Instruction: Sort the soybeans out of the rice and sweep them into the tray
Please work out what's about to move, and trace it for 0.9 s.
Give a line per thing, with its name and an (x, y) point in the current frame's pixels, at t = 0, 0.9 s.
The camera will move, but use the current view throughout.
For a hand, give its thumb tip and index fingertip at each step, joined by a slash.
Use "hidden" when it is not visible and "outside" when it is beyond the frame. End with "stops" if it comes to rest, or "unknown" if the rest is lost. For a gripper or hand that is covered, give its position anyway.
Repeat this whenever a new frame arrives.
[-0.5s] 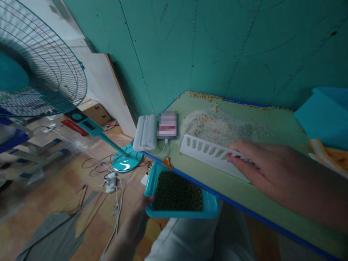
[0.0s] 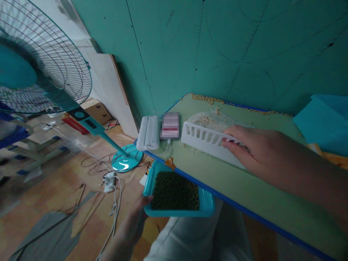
white slotted plastic scraper: (212, 143) (197, 166)
right hand: (227, 143)/(224, 145) (231, 170)/(218, 180)

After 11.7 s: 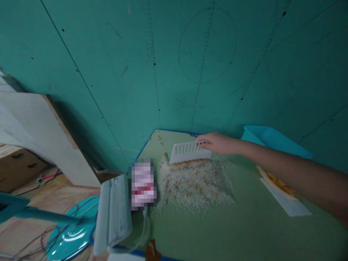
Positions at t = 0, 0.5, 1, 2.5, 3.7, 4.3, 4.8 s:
white slotted plastic scraper: (189, 152) (192, 170) (201, 179) (204, 219) (199, 215) (247, 207) (214, 257)
pile of rice and soybeans: (195, 183) (194, 186) (199, 188) (203, 193) (198, 192) (194, 192) (194, 192)
right hand: (199, 146)/(196, 149) (214, 166)/(204, 169) (232, 182)/(218, 182) (237, 220)/(223, 219) (232, 222)/(219, 222) (273, 216)/(263, 210) outside

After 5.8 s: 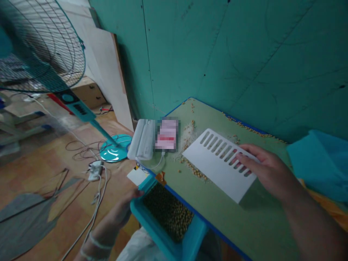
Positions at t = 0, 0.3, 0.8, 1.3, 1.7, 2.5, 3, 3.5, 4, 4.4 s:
white slotted plastic scraper: (222, 163) (219, 162) (218, 162) (215, 164) (211, 167) (207, 170) (204, 173) (203, 176) (201, 179) (198, 181)
pile of rice and soybeans: (191, 141) (191, 140) (192, 140) (193, 139) (211, 142) stops
left hand: (146, 192)/(154, 184) (149, 190)/(159, 182) (149, 188)/(158, 181) (148, 189)/(158, 182) (148, 189)/(158, 181) (148, 190)/(158, 184) (150, 190)/(161, 181) stops
right hand: (234, 153)/(230, 152) (230, 154)/(228, 153) (231, 152)/(228, 150) (227, 153)/(225, 152) (224, 156)/(221, 155) (220, 158)/(216, 157) (217, 161)/(214, 160) (215, 163)/(211, 162) (212, 165)/(210, 164) (210, 167)/(207, 168)

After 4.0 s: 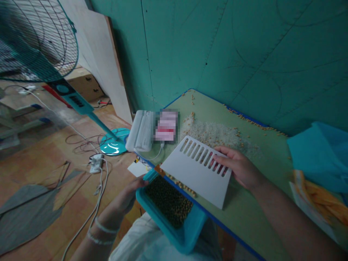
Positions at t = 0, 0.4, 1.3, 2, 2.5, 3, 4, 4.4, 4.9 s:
white slotted plastic scraper: (199, 170) (196, 172) (213, 174) (225, 156) (221, 160) (216, 162) (210, 163) (207, 166) (205, 167)
pile of rice and soybeans: (211, 134) (211, 134) (211, 134) (211, 134) (195, 132) (207, 133) stops
right hand: (211, 157)/(209, 156) (209, 159)/(206, 159) (227, 161)/(224, 163) (240, 149)/(237, 148) (234, 150)/(231, 152) (230, 151)/(227, 153) (223, 153)/(221, 153) (220, 155)/(218, 155) (218, 156)/(217, 157)

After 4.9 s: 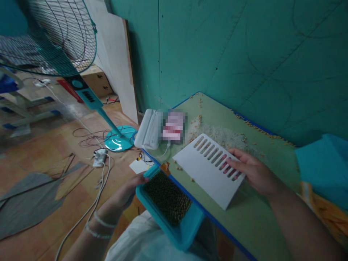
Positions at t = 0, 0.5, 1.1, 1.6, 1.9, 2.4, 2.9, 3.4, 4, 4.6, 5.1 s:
white slotted plastic scraper: (211, 169) (205, 175) (207, 178) (212, 182) (235, 163) (240, 163) (236, 165) (232, 166) (228, 169) (230, 166) (227, 171)
teal tray of beans: (169, 202) (170, 203) (175, 207) (174, 200) (176, 201) (180, 208) (176, 206) (186, 215) stops
pile of rice and soybeans: (216, 135) (216, 135) (216, 135) (216, 135) (216, 135) (208, 142) (210, 139) (209, 140) (209, 138) stops
left hand: (149, 179)/(158, 174) (149, 178)/(160, 172) (154, 181)/(164, 176) (153, 177)/(162, 173) (158, 182)/(167, 177) (163, 184)/(167, 182) (159, 182)/(161, 182) (166, 183)/(176, 176) stops
right hand: (225, 159)/(223, 161) (218, 162)/(215, 162) (220, 165)/(217, 168) (227, 170)/(224, 175) (260, 154)/(249, 157) (258, 152)/(251, 154) (250, 154)/(245, 156) (247, 156)/(242, 157) (243, 159)/(239, 160) (247, 157)/(241, 156) (242, 159)/(237, 160)

